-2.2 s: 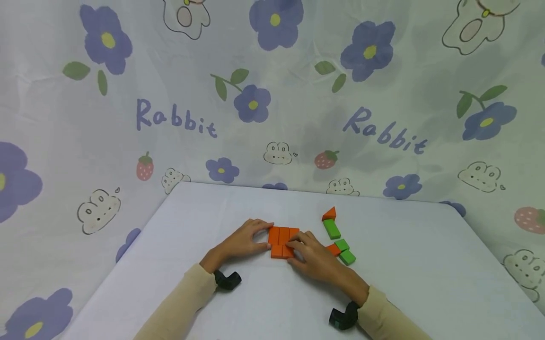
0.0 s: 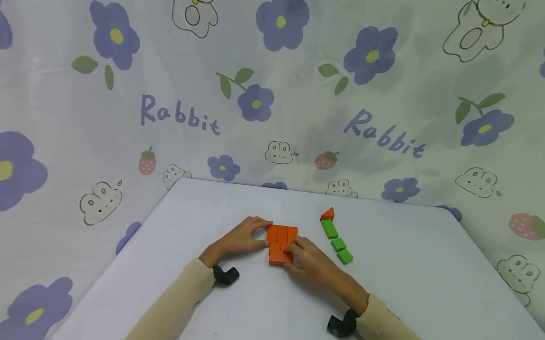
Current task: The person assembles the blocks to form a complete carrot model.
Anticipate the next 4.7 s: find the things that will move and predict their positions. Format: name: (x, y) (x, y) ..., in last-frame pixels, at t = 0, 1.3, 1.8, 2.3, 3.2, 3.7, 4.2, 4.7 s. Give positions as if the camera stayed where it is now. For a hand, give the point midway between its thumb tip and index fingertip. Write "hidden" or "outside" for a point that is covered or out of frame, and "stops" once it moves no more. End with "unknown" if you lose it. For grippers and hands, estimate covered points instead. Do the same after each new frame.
orange triangular block: (328, 214) (328, 214) (328, 214) (328, 214) (329, 216) (336, 213) (337, 209) (311, 227)
right hand: (280, 263) (278, 265) (278, 265) (278, 263) (328, 218) (334, 217) (337, 212) (313, 231)

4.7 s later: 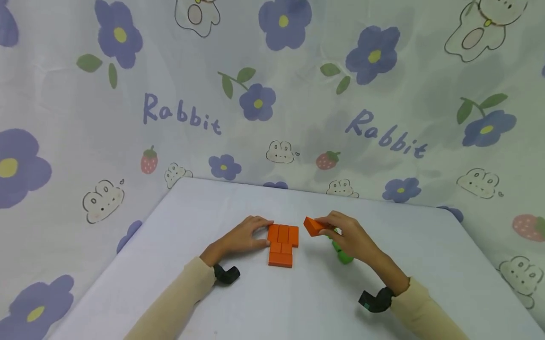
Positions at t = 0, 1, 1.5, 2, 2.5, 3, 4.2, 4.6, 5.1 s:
orange triangular block: (313, 227) (281, 262) (279, 266) (279, 264) (278, 262) (279, 262) (281, 267) stops
right hand: (314, 231) (279, 266) (277, 267) (277, 266) (276, 264) (277, 265) (280, 269) (298, 243) (329, 229)

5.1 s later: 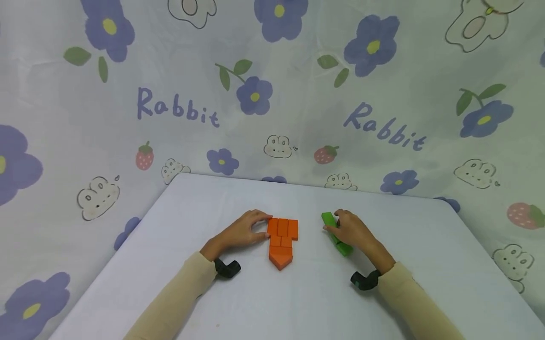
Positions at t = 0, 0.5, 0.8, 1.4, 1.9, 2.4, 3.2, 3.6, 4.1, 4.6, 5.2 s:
long green block: (330, 221) (327, 214) (317, 206) (292, 205) (289, 213) (284, 216) stops
right hand: (327, 223) (326, 219) (316, 210) (290, 209) (287, 214) (282, 217) (283, 216) (304, 208) (342, 233) (346, 252) (344, 256)

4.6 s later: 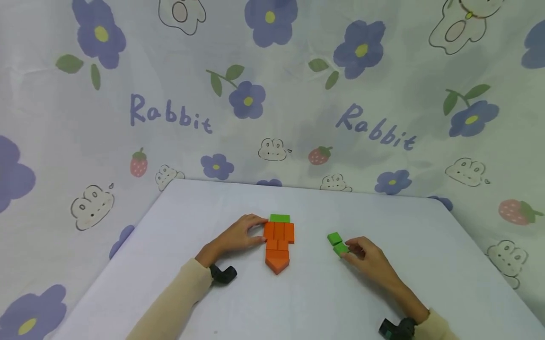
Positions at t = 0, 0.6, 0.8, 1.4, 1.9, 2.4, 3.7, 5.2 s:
small green square block: (341, 249) (343, 252) (343, 253) (343, 256) (343, 253) (340, 231) (295, 209) (292, 215)
right hand: (341, 253) (339, 257) (342, 260) (342, 260) (343, 256) (340, 235) (293, 213) (295, 208)

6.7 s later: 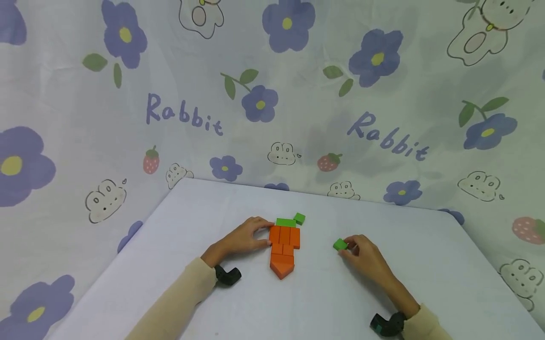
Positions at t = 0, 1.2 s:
small green square block: (341, 246) (281, 209)
right hand: (340, 250) (278, 211)

